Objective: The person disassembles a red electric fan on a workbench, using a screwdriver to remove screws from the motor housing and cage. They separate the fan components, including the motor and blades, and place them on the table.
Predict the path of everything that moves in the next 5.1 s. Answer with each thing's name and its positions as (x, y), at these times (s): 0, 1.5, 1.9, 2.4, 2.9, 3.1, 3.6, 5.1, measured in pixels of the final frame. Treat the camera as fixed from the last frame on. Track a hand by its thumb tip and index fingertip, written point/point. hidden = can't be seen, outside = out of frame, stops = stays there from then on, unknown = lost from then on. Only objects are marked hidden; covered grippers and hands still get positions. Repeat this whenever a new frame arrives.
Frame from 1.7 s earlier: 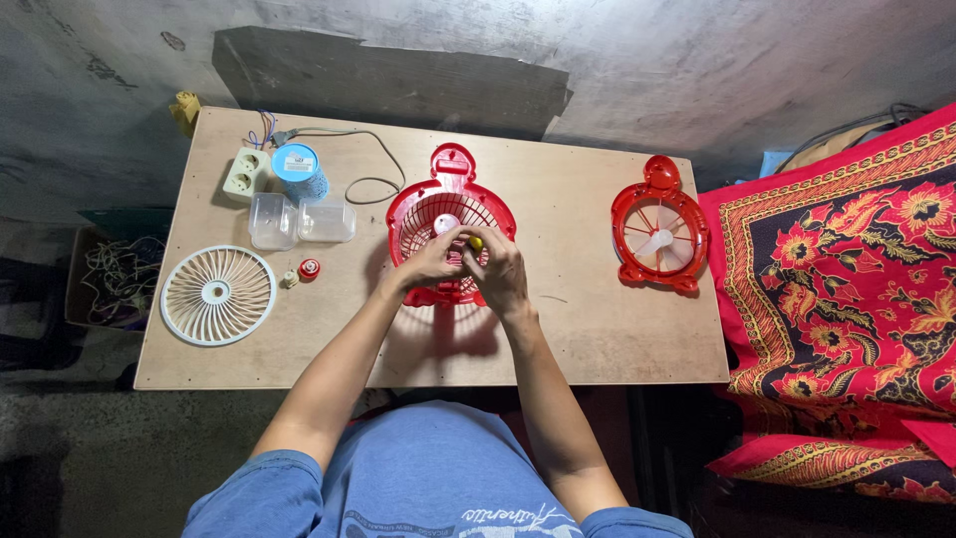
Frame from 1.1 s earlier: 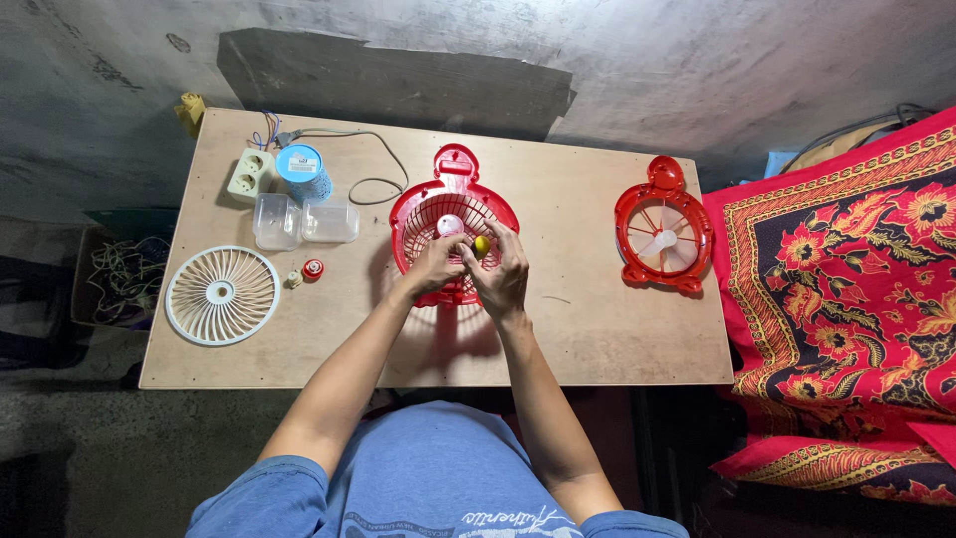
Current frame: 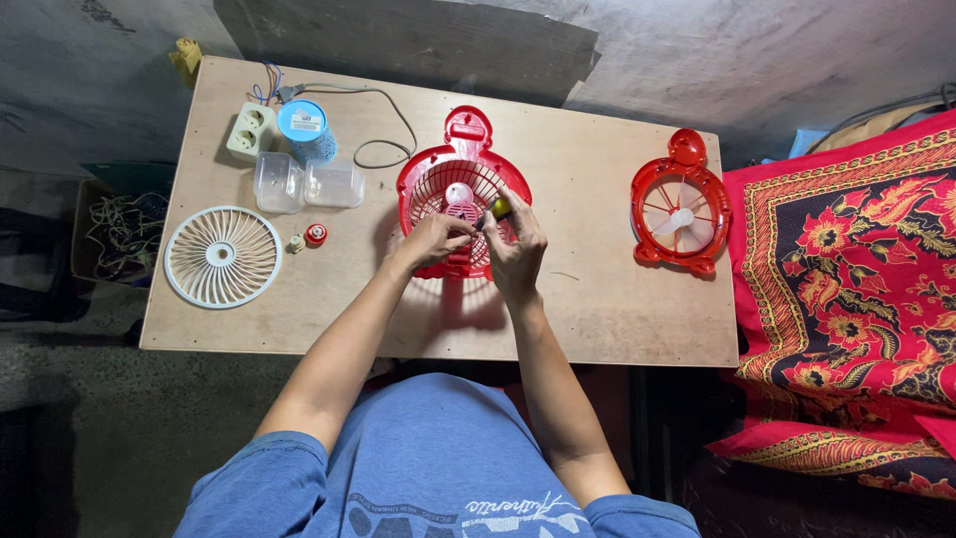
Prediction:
yellow-handled screwdriver: (496, 211) hidden hidden (447, 235) (437, 230) (447, 232) (456, 231) (470, 220)
left hand: (469, 240)/(474, 232) (451, 255)/(450, 244) (448, 257)/(450, 246) (453, 249)/(455, 247) (451, 238)/(442, 237) (455, 241)/(444, 239) (444, 249)/(463, 231) (467, 239)/(464, 209)
right hand: (492, 214)/(503, 187) (451, 238)/(454, 235) (445, 247)/(445, 234) (446, 263)/(435, 219) (430, 247)/(457, 232) (434, 237)/(461, 231) (454, 250)/(451, 218) (456, 220)/(476, 202)

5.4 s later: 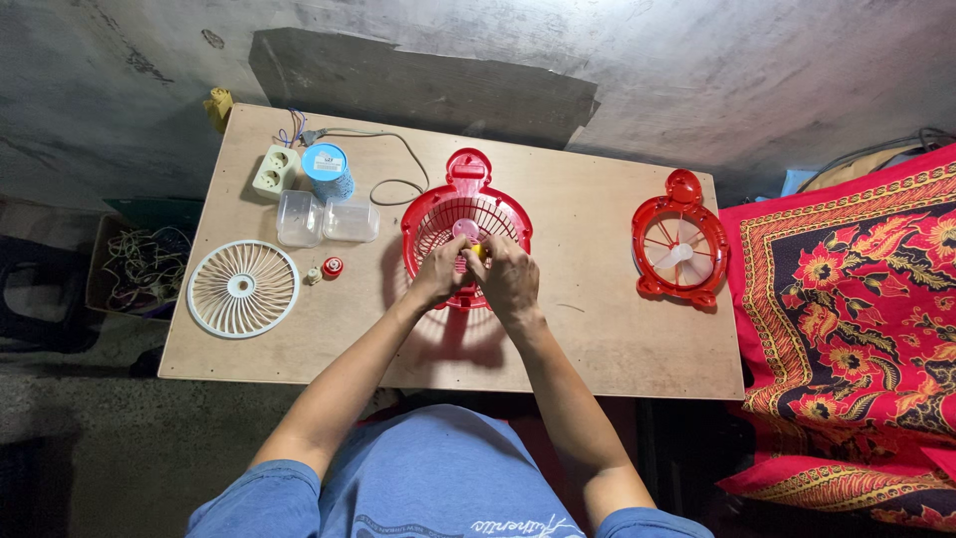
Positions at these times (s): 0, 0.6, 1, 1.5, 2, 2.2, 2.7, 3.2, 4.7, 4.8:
left hand: (471, 262)/(470, 245) (463, 271)/(472, 249) (469, 282)/(472, 238) (458, 272)/(470, 257) (468, 262)/(468, 242) (470, 281)/(475, 250) (468, 274)/(471, 249) (470, 281)/(476, 238) (478, 259)/(468, 245) (480, 259)/(469, 245)
right hand: (470, 251)/(483, 248) (456, 258)/(471, 229) (463, 257)/(468, 243) (457, 275)/(454, 235) (456, 258)/(465, 244) (471, 255)/(459, 240) (458, 257)/(478, 230) (474, 269)/(456, 256) (462, 250)/(480, 236) (468, 249)/(479, 237)

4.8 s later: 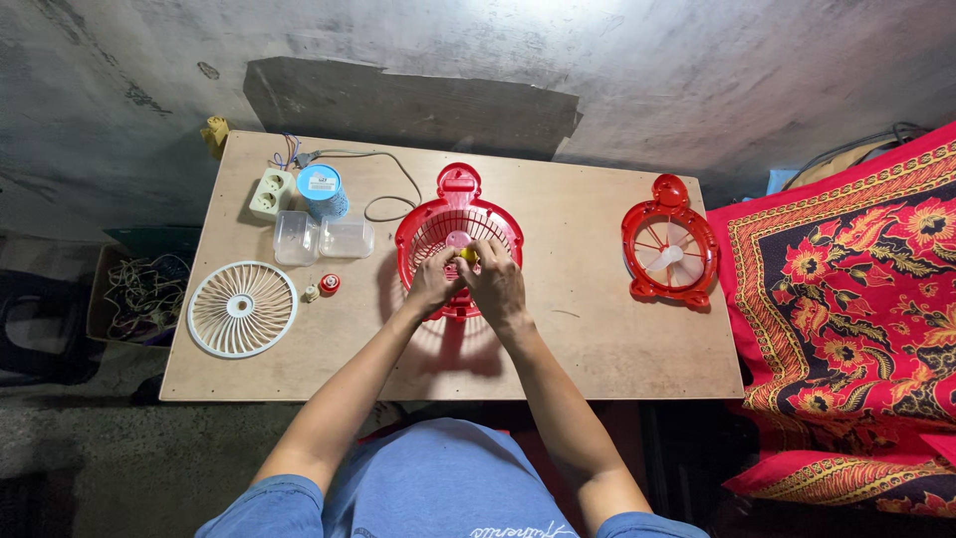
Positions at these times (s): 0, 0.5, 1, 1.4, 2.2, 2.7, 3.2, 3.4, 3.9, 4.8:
left hand: (474, 269)/(463, 257) (457, 274)/(467, 259) (469, 288)/(473, 254) (464, 278)/(468, 261) (467, 281)/(476, 273) (473, 282)/(468, 250) (460, 278)/(466, 260) (462, 271)/(463, 251) (464, 282)/(471, 262) (467, 284)/(474, 258)

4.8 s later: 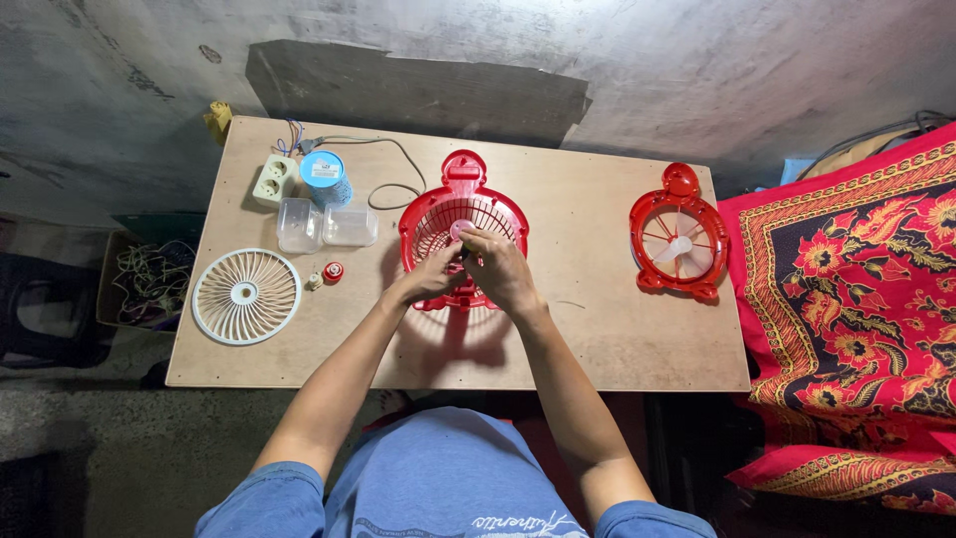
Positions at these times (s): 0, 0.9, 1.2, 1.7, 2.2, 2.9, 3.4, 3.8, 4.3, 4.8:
left hand: (471, 274)/(478, 248) (467, 277)/(481, 251) (462, 269)/(470, 249) (471, 278)/(474, 243) (475, 263)/(468, 240) (460, 268)/(474, 253) (469, 275)/(469, 239) (465, 272)/(476, 253) (473, 273)/(469, 229) (456, 265)/(467, 250)
right hand: (469, 252)/(458, 230) (464, 255)/(456, 231) (459, 250)/(468, 224) (466, 258)/(459, 235) (464, 247)/(485, 232) (463, 263)/(457, 236) (466, 252)/(468, 235) (458, 261)/(460, 233) (466, 251)/(462, 232) (454, 264)/(462, 221)

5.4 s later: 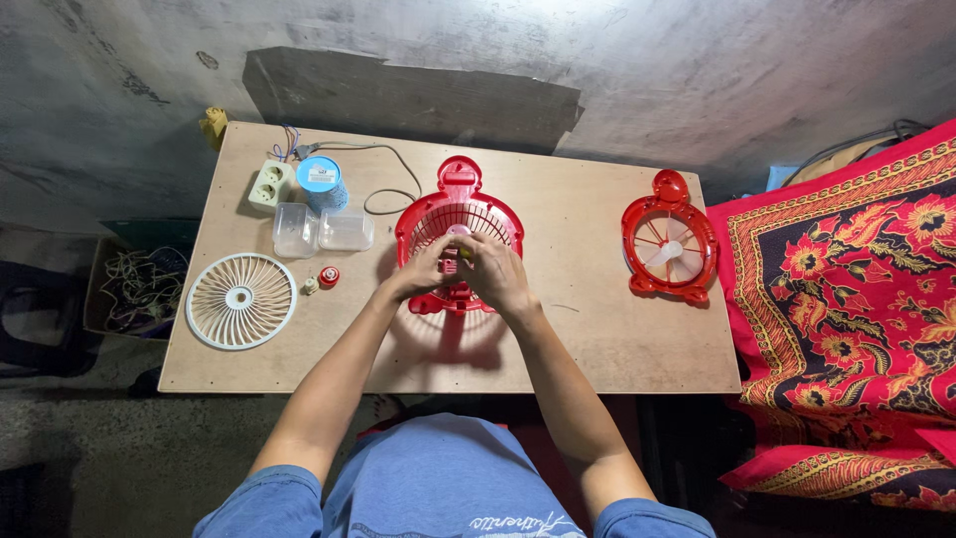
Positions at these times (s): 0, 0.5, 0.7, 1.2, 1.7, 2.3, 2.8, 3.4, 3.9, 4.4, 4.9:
left hand: (465, 279)/(466, 239) (463, 268)/(465, 249) (463, 267)/(465, 245) (465, 273)/(472, 261) (472, 275)/(469, 240) (470, 265)/(465, 242) (466, 277)/(472, 252) (466, 269)/(467, 241) (455, 271)/(466, 261) (469, 271)/(460, 240) (456, 269)/(462, 257)
right hand: (459, 263)/(452, 240) (453, 253)/(470, 240) (455, 253)/(469, 246) (455, 271)/(449, 243) (465, 251)/(458, 232) (454, 252)/(470, 227) (464, 259)/(450, 245) (456, 251)/(468, 234) (457, 269)/(443, 244) (454, 248)/(457, 231) (451, 252)/(459, 230)

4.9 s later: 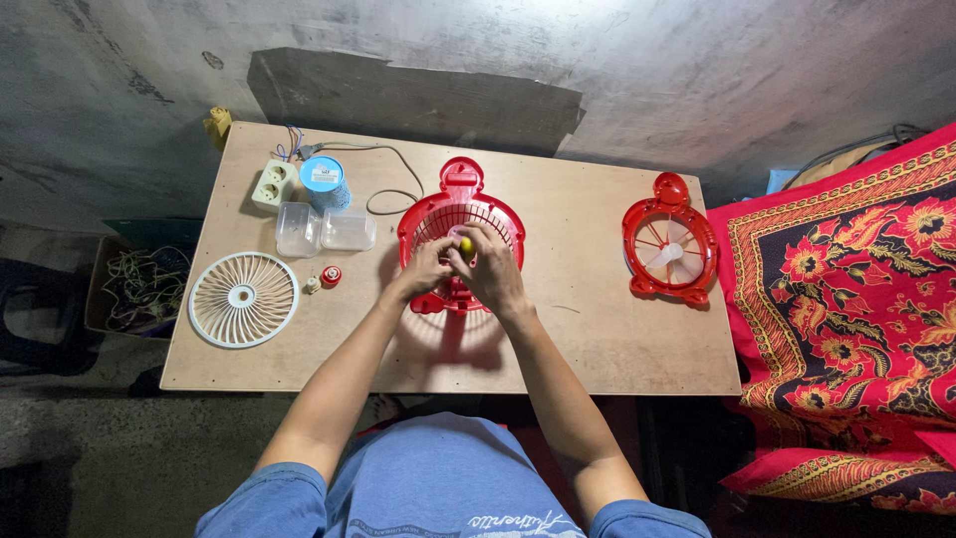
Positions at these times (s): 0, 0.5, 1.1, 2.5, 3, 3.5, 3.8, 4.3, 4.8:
left hand: (456, 268)/(462, 256) (449, 277)/(467, 247) (451, 264)/(460, 252) (459, 269)/(475, 257) (477, 259)/(464, 240) (464, 270)/(474, 255) (472, 271)/(472, 243) (463, 276)/(476, 239) (472, 272)/(467, 248)
right hand: (452, 251)/(459, 229) (457, 259)/(453, 239) (452, 248)/(466, 235) (461, 261)/(451, 235) (462, 246)/(475, 241) (469, 260)/(456, 246) (460, 245)/(477, 235) (469, 258)/(459, 250) (462, 247)/(479, 246)

